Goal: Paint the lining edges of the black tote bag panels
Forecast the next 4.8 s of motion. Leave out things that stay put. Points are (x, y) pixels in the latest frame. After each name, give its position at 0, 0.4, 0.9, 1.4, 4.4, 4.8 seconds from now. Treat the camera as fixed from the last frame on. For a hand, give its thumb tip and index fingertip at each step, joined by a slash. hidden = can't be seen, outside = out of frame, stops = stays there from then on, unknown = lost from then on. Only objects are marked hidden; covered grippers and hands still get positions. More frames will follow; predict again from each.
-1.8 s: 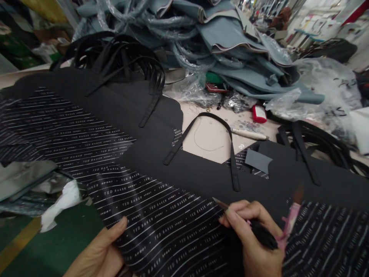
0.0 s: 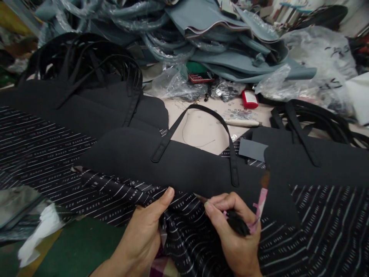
pink-handled paintbrush: (261, 202) (258, 203) (252, 203) (257, 201) (279, 219) (263, 208)
black thread snips: (227, 215) (225, 216) (218, 215) (225, 215) (238, 227) (228, 221)
black tote panel with striped lining: (187, 191) (187, 193) (184, 194) (184, 194) (57, 110) (57, 110)
left hand: (175, 187)/(173, 179) (180, 193)/(168, 176) (175, 192)/(175, 187) (173, 189)/(175, 185) (95, 190)/(94, 182) (145, 193)/(146, 185)
right hand: (210, 203)/(215, 218) (208, 204)/(212, 218) (205, 205)/(209, 220) (207, 204)/(212, 219) (221, 213)/(224, 228) (211, 208)/(215, 221)

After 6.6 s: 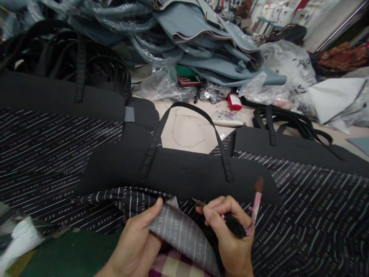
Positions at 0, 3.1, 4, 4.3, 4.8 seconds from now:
pink-handled paintbrush: (255, 206) outside (242, 207) (245, 201) (231, 204)
black thread snips: (224, 218) (352, 263) (210, 220) (212, 215) (201, 218)
black tote panel with striped lining: (182, 197) (22, 136) stops
black tote panel with striped lining: hidden (262, 172) (170, 191) (171, 192) (170, 194)
left hand: (166, 201)/(173, 197) (192, 125)/(188, 126) (131, 186)/(131, 178) (140, 194)/(142, 185) (151, 196)/(156, 196)
right hand: (208, 208)/(213, 226) (336, 244)/(322, 257) (196, 208)/(200, 223) (195, 206)/(199, 221) (187, 207)/(191, 223)

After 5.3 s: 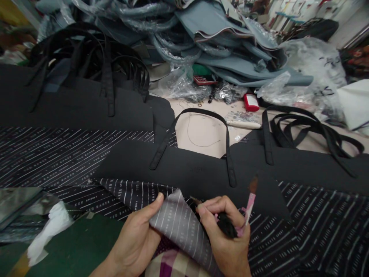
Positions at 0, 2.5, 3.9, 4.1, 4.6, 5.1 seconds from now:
pink-handled paintbrush: (249, 206) outside (262, 201) (250, 195) stops
black thread snips: (217, 218) (342, 244) (229, 213) (220, 209) (219, 205) (219, 204)
black tote panel with striped lining: (189, 194) (68, 105) stops
black tote panel with striped lining: hidden (322, 191) hidden hidden (189, 189) (186, 189)
left hand: (167, 197)/(173, 195) (213, 173)/(208, 167) unknown
right hand: (203, 207)/(207, 221) (320, 225)/(318, 242) (216, 203)/(221, 220) (204, 198)/(209, 213) (205, 194)/(208, 208) (205, 195)/(208, 209)

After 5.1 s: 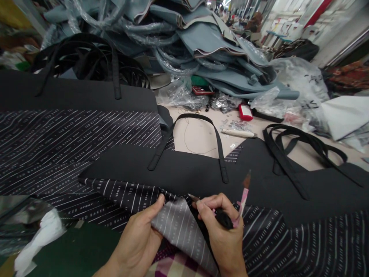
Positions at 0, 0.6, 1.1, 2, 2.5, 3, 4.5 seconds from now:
pink-handled paintbrush: (243, 200) (242, 201) (238, 200) (233, 202) (313, 239) outside (309, 223)
black thread snips: (215, 212) (214, 212) (212, 213) (207, 214) (276, 239) outside (264, 229)
black tote panel with striped lining: (183, 196) (183, 198) (179, 201) (177, 201) (131, 163) (69, 111) (69, 111)
black tote panel with striped lining: hidden hidden hidden hidden hidden outside (187, 201)

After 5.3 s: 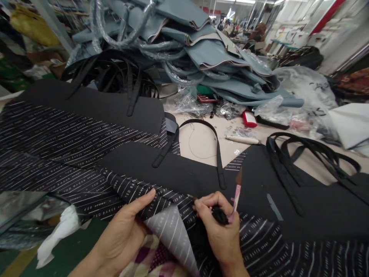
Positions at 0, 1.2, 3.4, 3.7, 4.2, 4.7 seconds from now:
pink-handled paintbrush: (236, 197) (236, 197) outside outside outside outside
black thread snips: (211, 209) (210, 210) (351, 271) outside outside outside
black tote panel with striped lining: (182, 195) (182, 191) (112, 100) stops
black tote panel with striped lining: hidden hidden (355, 243) (355, 243) (364, 252) hidden
left hand: (156, 191)/(156, 182) (165, 194)/(167, 191) unknown
right hand: (200, 201)/(204, 215) (198, 200)/(201, 215) (327, 248)/(325, 267) (357, 256)/(355, 275) outside (324, 261)/outside

